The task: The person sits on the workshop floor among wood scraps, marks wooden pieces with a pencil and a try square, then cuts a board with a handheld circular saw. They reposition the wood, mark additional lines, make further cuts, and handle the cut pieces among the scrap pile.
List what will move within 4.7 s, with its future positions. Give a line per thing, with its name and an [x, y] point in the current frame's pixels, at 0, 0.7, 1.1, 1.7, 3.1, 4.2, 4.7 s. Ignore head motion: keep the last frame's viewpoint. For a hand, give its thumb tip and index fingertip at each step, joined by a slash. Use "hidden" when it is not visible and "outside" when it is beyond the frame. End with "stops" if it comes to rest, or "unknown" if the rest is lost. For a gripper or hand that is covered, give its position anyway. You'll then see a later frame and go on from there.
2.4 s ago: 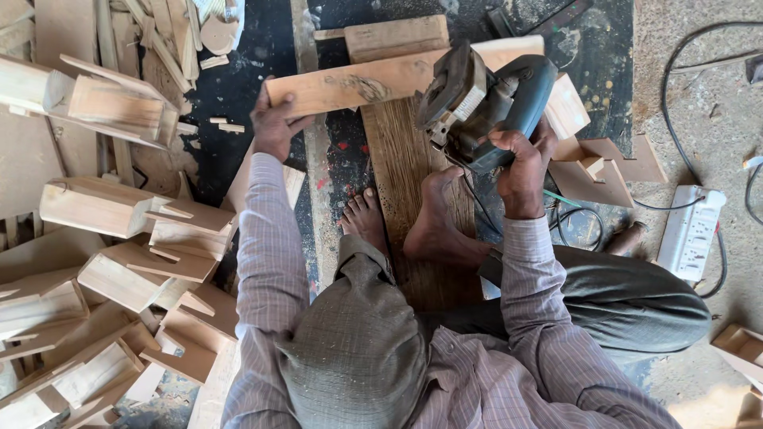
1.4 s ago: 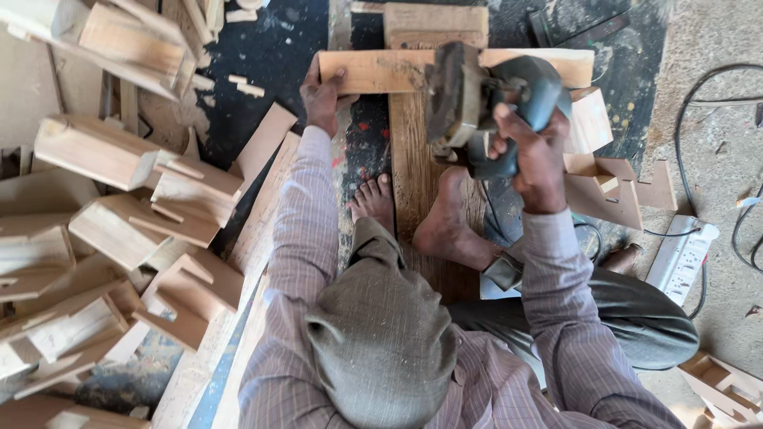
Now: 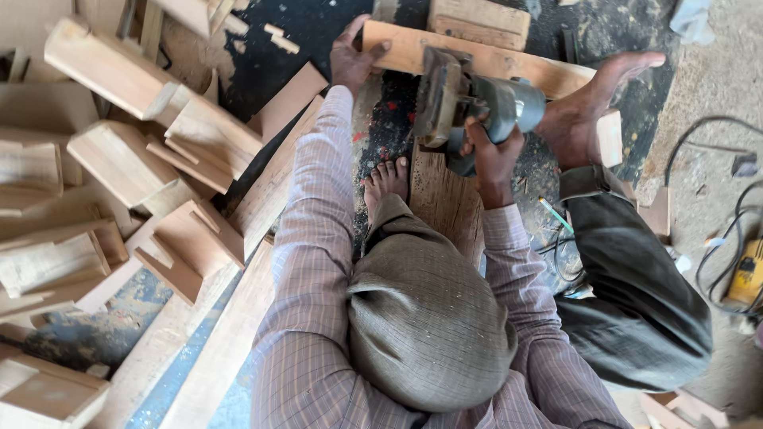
blue-grey circular saw: [477, 110] [475, 107] [477, 108] [480, 102] [488, 96] [493, 85] [496, 80]
long knotted wooden board: [483, 62] [480, 60] [484, 63] [487, 62] [496, 58] [502, 55] [503, 57]
left hand: [397, 35]/[375, 1] [398, 35]/[371, 10] [400, 36]/[380, 20] [400, 35]/[383, 23] [407, 33]/[380, 9] [408, 35]/[383, 12] [409, 36]/[384, 4]
right hand: [471, 120]/[480, 118] [479, 127]/[487, 123] [480, 130]/[485, 128] [481, 131]/[487, 126] [485, 126]/[491, 121] [490, 115]/[496, 110] [493, 107]/[497, 103]

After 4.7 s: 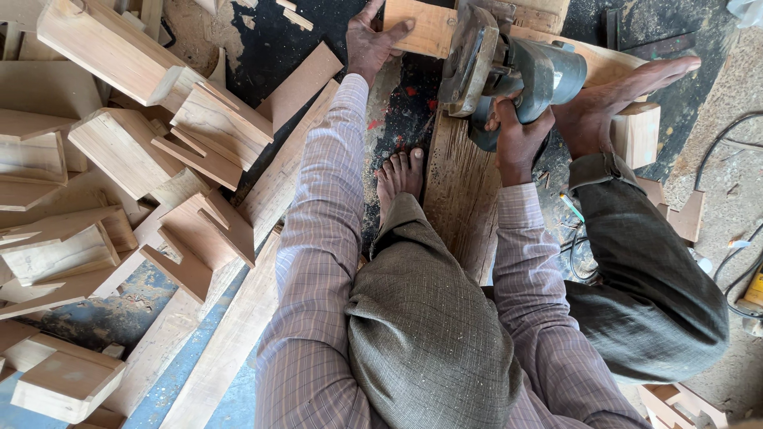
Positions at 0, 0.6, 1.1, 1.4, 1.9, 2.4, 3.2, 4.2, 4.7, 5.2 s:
blue-grey circular saw: [509, 72] [513, 63] [514, 57] [515, 53] [517, 44] [518, 33] outside outside stops
long knotted wooden board: [519, 48] [522, 48] [520, 49] [521, 50] [523, 52] [550, 65] stops
small rectangular wood piece: hidden hidden hidden hidden hidden [404, 22] [389, 151] [372, 161] [398, 145] [529, 130]
left hand: [416, 18]/outside [419, 17]/outside [419, 19]/outside [419, 18]/outside [416, 17]/outside [395, 12]/outside [368, 163]/[358, 146] [377, 187]/[372, 164] [397, 156]/[388, 127] [523, 126]/[522, 80]
right hand: [504, 101]/[510, 97] [506, 93]/[513, 90] [507, 85]/[516, 80] [507, 80]/[516, 75] [509, 60]/[520, 54] [510, 51]/[548, 18] outside outside [647, 180]/[705, 164] [647, 187]/[655, 183]

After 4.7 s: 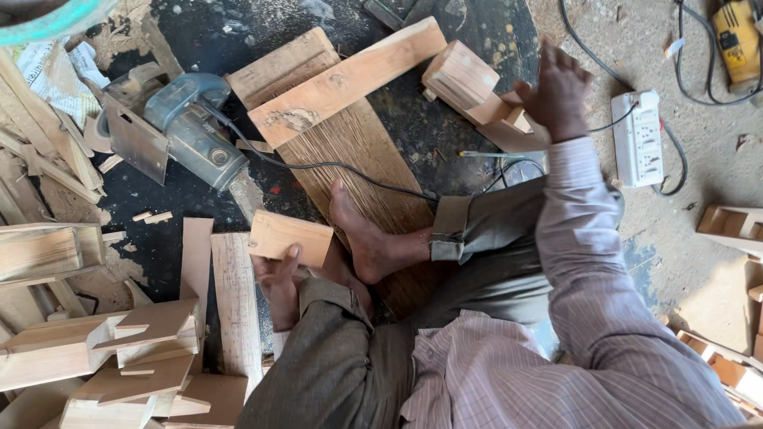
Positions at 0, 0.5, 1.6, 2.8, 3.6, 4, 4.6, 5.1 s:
small rectangular wood piece: [291, 238] [362, 169] [543, 112] [539, 119] [535, 122] [539, 121] [527, 117] [563, 45]
wooden block assembly with notched panels: [489, 99] [491, 107] [525, 115] [518, 109] [518, 110] [522, 110] [509, 106] [564, 26]
left hand: [294, 249]/[275, 232] [332, 176]/[307, 141] [513, 105]/[502, 105] [507, 103]/[500, 95] [507, 104]/[499, 100] [509, 85]/[472, 93] [515, 131]/[507, 149] [527, 49]/[519, 72]
right hand: [518, 85]/[548, 36] [519, 94]/[523, 85] [539, 143]/[549, 131] [543, 134]/[538, 137] [538, 134]/[534, 144] [558, 128]/[549, 126] [572, 125]/[575, 114] [562, 199]/[591, 168]

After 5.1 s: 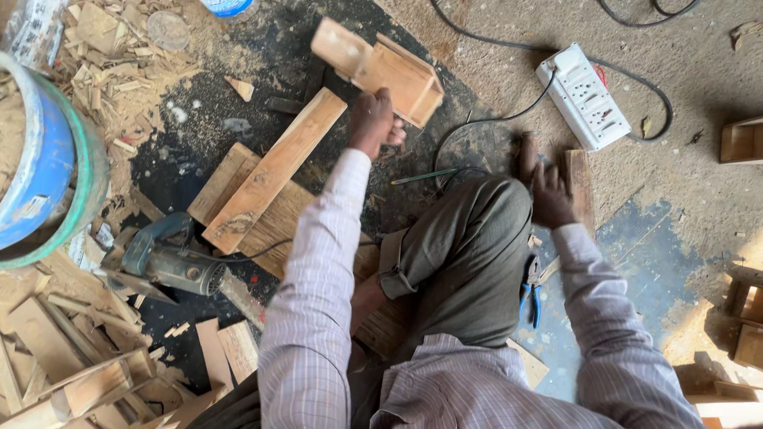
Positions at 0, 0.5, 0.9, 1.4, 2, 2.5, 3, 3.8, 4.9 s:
long knotted wooden board: [275, 169] [275, 169] [275, 169] [275, 169] [275, 169] [269, 172] [228, 182] [233, 198] [307, 159]
small rectangular wood piece: [397, 79] [388, 20] [395, 24] [395, 24] hidden hidden hidden hidden hidden
wooden block assembly with notched panels: [377, 72] [367, 3] [385, 44] stops
wooden block assembly with notched panels: [743, 141] [743, 141] [743, 141] outside [669, 175] [631, 155] [611, 163] stops
left hand: [384, 88]/[392, 107] [376, 17]/[387, 45] [336, 90]/[329, 104] [146, 174]/[128, 181] [213, 251]/[196, 248] [246, 239]/[206, 213] [184, 221]/[167, 198] [255, 266]/[239, 243] [283, 183]/[277, 157]
right hand: [515, 188]/[528, 149] [514, 196]/[534, 166] [524, 203]/[554, 163] outside [737, 226]/[727, 202] [678, 181]/[660, 176] [661, 175]/[689, 160] [331, 220]/[288, 184] [333, 159]/[332, 152]

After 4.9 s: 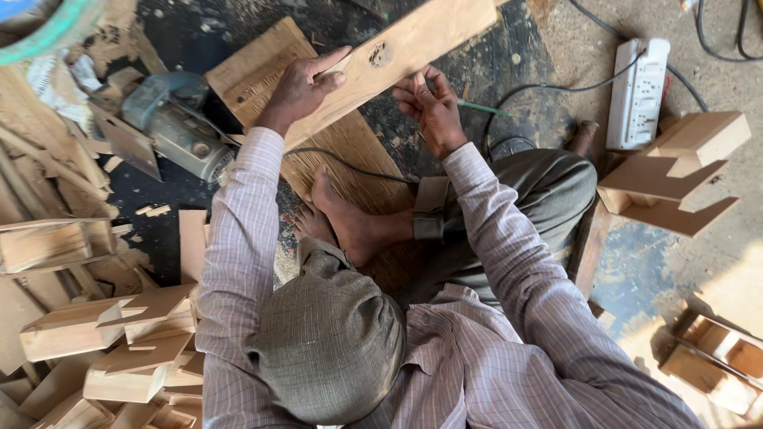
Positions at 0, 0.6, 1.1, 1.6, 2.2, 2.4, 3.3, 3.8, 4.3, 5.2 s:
long knotted wooden board: [384, 62] [377, 86] [384, 100] [378, 93] [364, 92] [356, 93] [348, 88] [356, 84] stops
dark metal try square: hidden hidden hidden hidden hidden hidden [375, 22] [354, 92] stops
left hand: [347, 80]/[349, 46] [349, 91]/[363, 75] [353, 125]/[367, 113] [362, 96]/[374, 84] [354, 119]/[350, 62] [348, 119]/[337, 65] [345, 125]/[308, 66] [358, 161]/[349, 97] [361, 147]/[357, 85] [362, 139]/[362, 83]
right hand: [416, 72]/[413, 64] [425, 92]/[418, 79] [458, 89]/[453, 69] [456, 88]/[450, 72] [425, 80]/[420, 82] [416, 79]/[410, 98] [348, 23]/outside [373, 133]/[348, 113] [386, 68]/[402, 69] [395, 79]/[406, 82]

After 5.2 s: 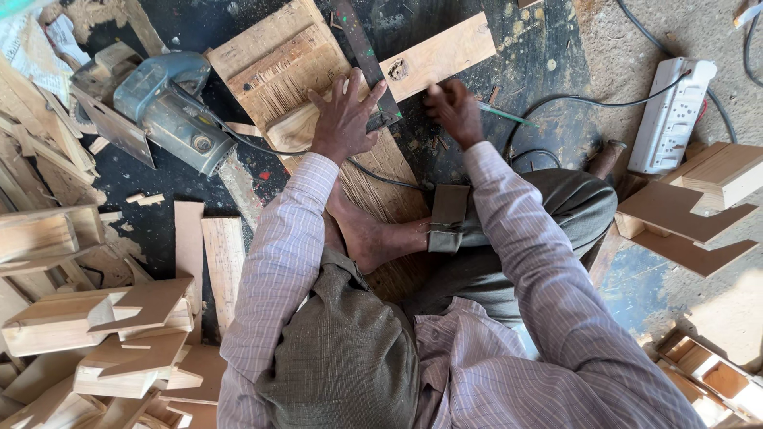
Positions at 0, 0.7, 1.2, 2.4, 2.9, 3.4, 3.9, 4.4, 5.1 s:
long knotted wooden board: [384, 82] [367, 90] [367, 90] [367, 90] [367, 90] [367, 90] [367, 90] [367, 90] [361, 56]
dark metal try square: [370, 69] [358, 75] [356, 72] [356, 71] [357, 71] [423, 105] [482, 164] [467, 178] [467, 178]
green pencil with yellow end: [503, 114] [465, 72] [412, 83] [406, 86] [440, 128] [482, 116] [529, 109] [510, 123] [529, 166]
left hand: [379, 138]/[386, 78] [370, 140]/[375, 83] [369, 139]/[375, 84] [368, 140]/[374, 85] [367, 141]/[373, 85] [394, 145]/[391, 142] [445, 190]/[439, 190] [338, 112]/[338, 83] [314, 106]/[294, 61]
right hand: [424, 79]/[434, 81] [456, 77]/[464, 80] [387, 78]/[387, 66] [386, 89]/[384, 70] [418, 125]/[416, 129] [468, 131]/[487, 131] [512, 126]/[531, 123] [505, 123]/[530, 92] [576, 214]/[597, 172]

